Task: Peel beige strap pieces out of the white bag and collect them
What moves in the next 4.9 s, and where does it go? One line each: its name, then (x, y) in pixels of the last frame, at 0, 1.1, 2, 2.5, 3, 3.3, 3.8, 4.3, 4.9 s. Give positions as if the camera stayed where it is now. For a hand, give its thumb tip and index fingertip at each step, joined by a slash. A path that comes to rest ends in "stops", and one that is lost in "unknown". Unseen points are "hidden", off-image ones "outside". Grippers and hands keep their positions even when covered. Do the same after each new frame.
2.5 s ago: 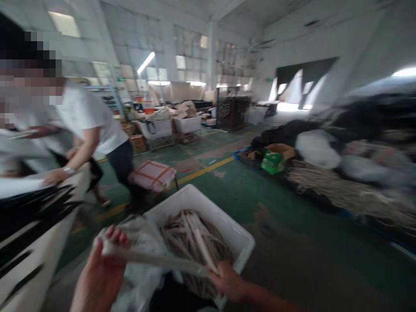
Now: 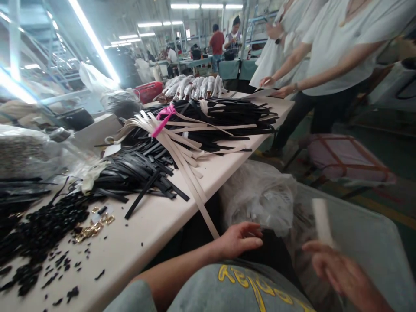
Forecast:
single beige strap: (323, 227) (293, 230) (304, 194) (303, 176) (296, 172) (300, 175) (334, 241) (288, 227) (283, 248)
translucent plastic sleeve: hidden hidden (282, 219) (279, 205) (278, 205) (267, 202) (261, 206) (264, 215) (258, 210)
left hand: (266, 244)/(265, 229) (275, 267)/(281, 290) (291, 247)/(282, 240) (283, 254)/(278, 247) (279, 273)/(280, 274) (280, 251)/(274, 251) (270, 223)/(267, 226) (277, 232)/(275, 233) (265, 216)/(261, 220)
right hand: (317, 245)/(304, 252) (286, 234)/(283, 238) (290, 194)/(283, 198) (291, 159)/(284, 165) (288, 153)/(279, 157) (296, 155)/(286, 161) (325, 242)/(313, 254) (276, 234)/(280, 244) (287, 261)/(289, 282)

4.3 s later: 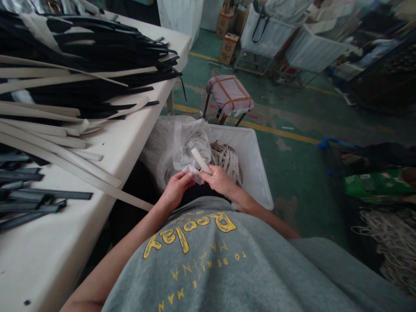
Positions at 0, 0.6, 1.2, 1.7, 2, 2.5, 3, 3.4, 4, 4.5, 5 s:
single beige strap: (203, 163) (202, 180) (201, 179) (204, 177) (205, 174) (205, 171) (217, 144) (213, 145) (200, 151) (200, 151) (210, 149)
translucent plastic sleeve: (184, 163) (180, 161) (181, 161) (182, 159) (185, 152) (187, 147) (211, 121) (207, 101) (196, 139) (197, 139) (209, 142)
left hand: (195, 172)/(196, 172) (186, 164)/(185, 168) (188, 165)/(187, 170) (194, 168)/(192, 171) (198, 166)/(197, 168) (203, 163)/(200, 165) (213, 101)/(208, 104) (208, 107)/(202, 111) (197, 134)/(192, 137) (201, 137)/(196, 141) (211, 145)/(205, 148)
right hand: (196, 173)/(201, 178) (205, 188)/(210, 200) (204, 187)/(207, 198) (212, 183)/(206, 174) (215, 181)/(209, 166) (216, 183)/(210, 163) (220, 167)/(211, 167) (219, 167)/(214, 180) (204, 167)/(202, 176) (206, 165)/(206, 178) (213, 163)/(209, 175)

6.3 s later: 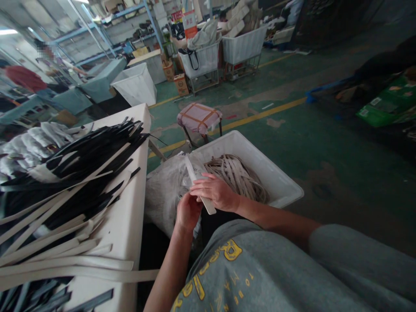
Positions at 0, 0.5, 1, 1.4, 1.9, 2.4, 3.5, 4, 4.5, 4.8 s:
single beige strap: (198, 186) (198, 203) (207, 240) (199, 228) (182, 224) (176, 217) hidden hidden hidden hidden
translucent plastic sleeve: (195, 180) (195, 199) (207, 240) (199, 228) (182, 224) (176, 217) hidden hidden hidden hidden
right hand: (196, 200)/(190, 197) (212, 223)/(222, 234) (182, 172)/(176, 181) (167, 191)/(172, 204) (161, 222)/(176, 229) (195, 230)/(187, 213) (240, 171)/(242, 168) unknown

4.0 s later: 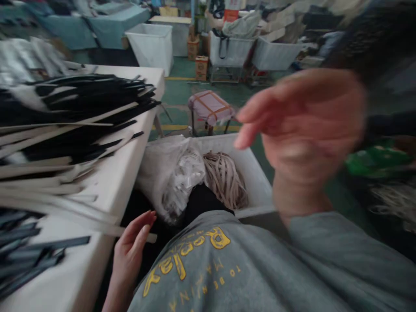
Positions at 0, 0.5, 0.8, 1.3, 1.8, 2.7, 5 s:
bunch of beige straps: (58, 208) (58, 208) (58, 208) (59, 212) (66, 203) (139, 218) (136, 220)
left hand: (148, 226)/(148, 215) (129, 249)/(135, 236) (126, 245)/(134, 234) (117, 245)/(123, 236) (95, 246)/(107, 234) (59, 209)/(67, 205) (129, 208)/(140, 203)

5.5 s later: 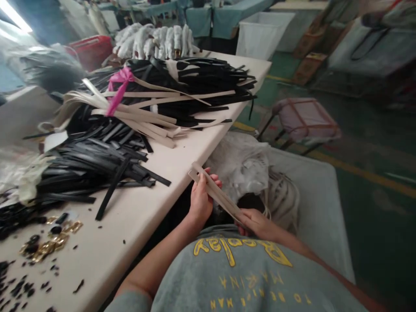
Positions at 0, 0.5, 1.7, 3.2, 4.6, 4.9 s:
bunch of beige straps: (220, 196) (224, 195) (281, 194) (261, 188) (293, 217) (295, 215)
translucent plastic sleeve: hidden hidden hidden (245, 199) (239, 172) (236, 175)
left hand: (204, 173)/(208, 170) (215, 174)/(220, 173) unknown
right hand: (234, 213)/(236, 227) (237, 209)/(234, 226) (281, 181)/(278, 188) (251, 199)/(244, 207) (281, 228)/(282, 233) (283, 223)/(284, 229)

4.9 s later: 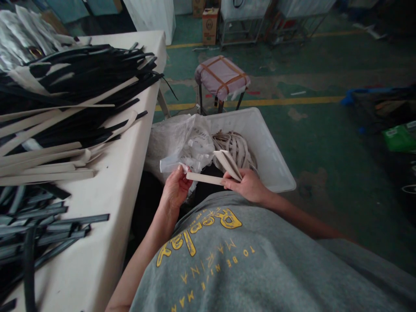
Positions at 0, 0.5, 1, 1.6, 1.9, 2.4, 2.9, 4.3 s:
bunch of beige straps: (226, 170) (225, 170) (225, 169) (223, 173) (222, 173) (224, 176) (218, 181) (189, 152)
translucent plastic sleeve: (171, 164) (172, 163) (171, 167) (171, 170) (173, 173) (172, 171) (174, 173) (186, 170)
left hand: (182, 163)/(183, 168) (180, 163)/(182, 170) (181, 165)/(183, 170) (187, 169)/(184, 173) (187, 167)/(186, 171) (183, 164)/(186, 170) (187, 167)/(188, 167) (196, 180)/(193, 182)
right hand: (221, 182)/(224, 185) (219, 181)/(222, 185) (220, 178)/(223, 183) (222, 179)/(228, 184) (222, 179)/(228, 185) (223, 180)/(230, 186) (222, 184)/(226, 187) (190, 165)/(195, 171)

